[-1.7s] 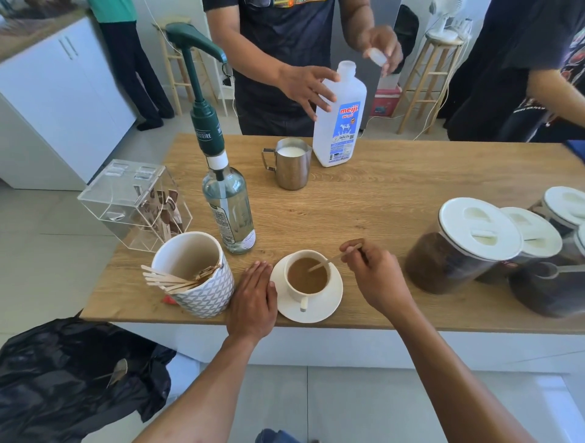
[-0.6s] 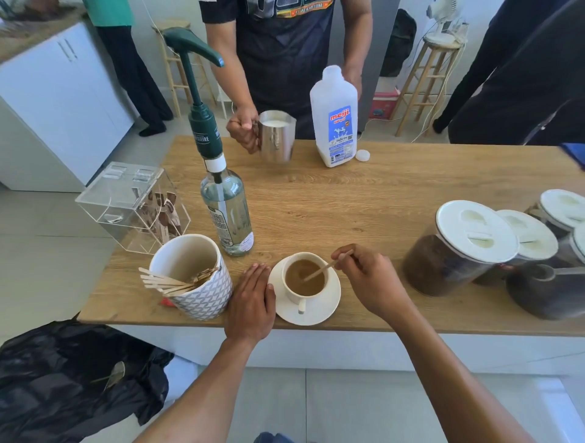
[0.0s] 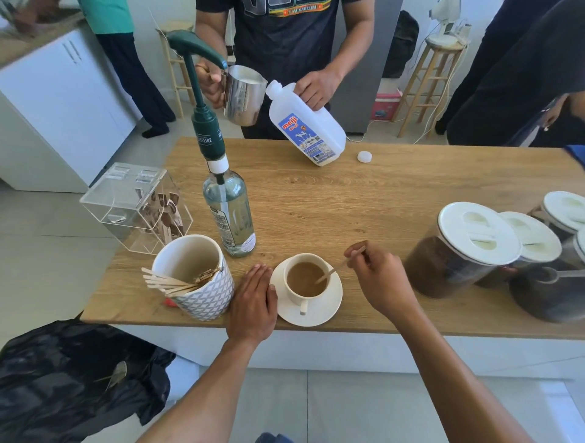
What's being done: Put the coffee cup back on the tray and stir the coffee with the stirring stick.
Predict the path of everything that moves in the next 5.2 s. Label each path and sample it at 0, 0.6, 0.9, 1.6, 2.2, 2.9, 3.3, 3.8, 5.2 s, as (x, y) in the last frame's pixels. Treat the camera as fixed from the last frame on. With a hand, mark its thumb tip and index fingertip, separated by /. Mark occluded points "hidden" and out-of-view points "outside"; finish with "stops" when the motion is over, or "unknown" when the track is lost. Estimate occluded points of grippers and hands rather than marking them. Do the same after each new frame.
right hand: (356, 251)/(346, 260) (347, 255)/(338, 261) (344, 257)/(337, 266) (348, 254)/(339, 261) (347, 254)/(338, 263) (349, 252)/(339, 260) (355, 248)/(344, 255) (349, 250)/(340, 257) (358, 251)/(347, 258)

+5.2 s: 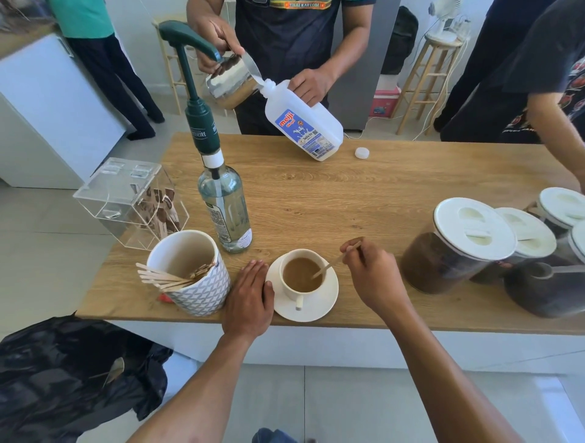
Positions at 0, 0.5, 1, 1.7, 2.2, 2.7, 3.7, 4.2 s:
right hand: (353, 247)/(342, 254) (350, 249)/(340, 256) (346, 254)/(336, 260) (347, 251)/(337, 255) (351, 249)/(341, 254) (349, 253)/(338, 260) (342, 250)/(332, 261) (339, 248)/(331, 257)

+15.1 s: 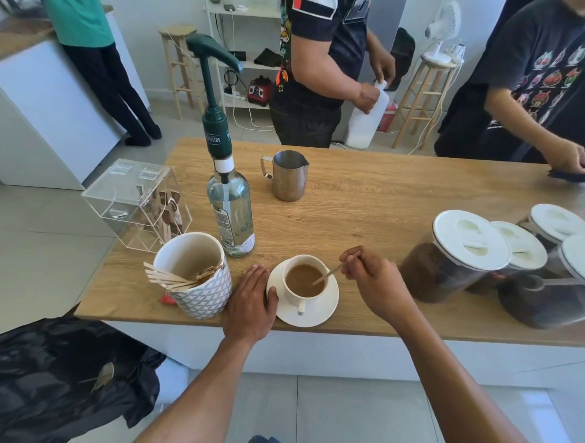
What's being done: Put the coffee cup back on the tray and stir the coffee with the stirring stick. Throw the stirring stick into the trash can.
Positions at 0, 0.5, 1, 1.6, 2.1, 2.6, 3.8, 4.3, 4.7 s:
wooden stirring stick: (334, 270) (334, 272) (340, 263) (349, 261) (350, 261) (351, 260) (348, 269) (348, 269) (330, 268)
left hand: (272, 286)/(268, 272) (272, 287)/(267, 271) (271, 286)/(267, 271) (272, 285)/(268, 271) (271, 286)/(267, 272) (271, 286)/(267, 271) (271, 285)/(266, 270) (265, 295)/(262, 278) (266, 298)/(269, 304)
right hand: (353, 256)/(341, 264) (352, 257)/(341, 266) (366, 246)/(354, 253) (373, 244)/(363, 248) (378, 245)/(366, 250) (380, 245)/(368, 249) (376, 252)/(364, 257) (373, 253)/(360, 257) (341, 242)/(335, 255)

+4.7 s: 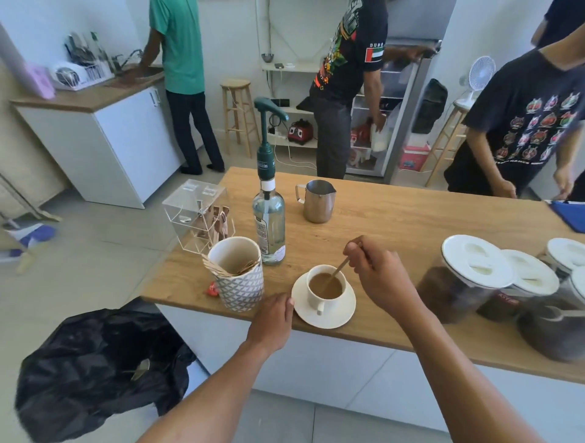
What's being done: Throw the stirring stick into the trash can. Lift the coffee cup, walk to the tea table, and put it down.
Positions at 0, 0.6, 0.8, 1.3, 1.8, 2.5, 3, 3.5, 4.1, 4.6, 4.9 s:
wooden stirring stick: (342, 266) (233, 299) (181, 312) (80, 313) (48, 315) (70, 330) hidden hidden hidden hidden hidden
left hand: (289, 297)/(291, 304) (192, 330)/(184, 354) (147, 342)/(138, 370) (48, 348)/(42, 374) (6, 343)/(0, 362) (26, 351)/(34, 356) (22, 360)/(32, 364) (28, 357)/(37, 361) (43, 324)/(30, 345) (111, 321)/(90, 346) (160, 333)/(142, 355)
right hand: (351, 245)/(347, 256) (236, 277)/(249, 292) (182, 295)/(193, 306) (83, 303)/(84, 306) (52, 308)/(53, 310) (70, 325)/(73, 328) (75, 324)/(71, 329) (80, 322)/(79, 329) (75, 303)/(81, 322) (142, 317)/(154, 330) (196, 331)/(208, 348)

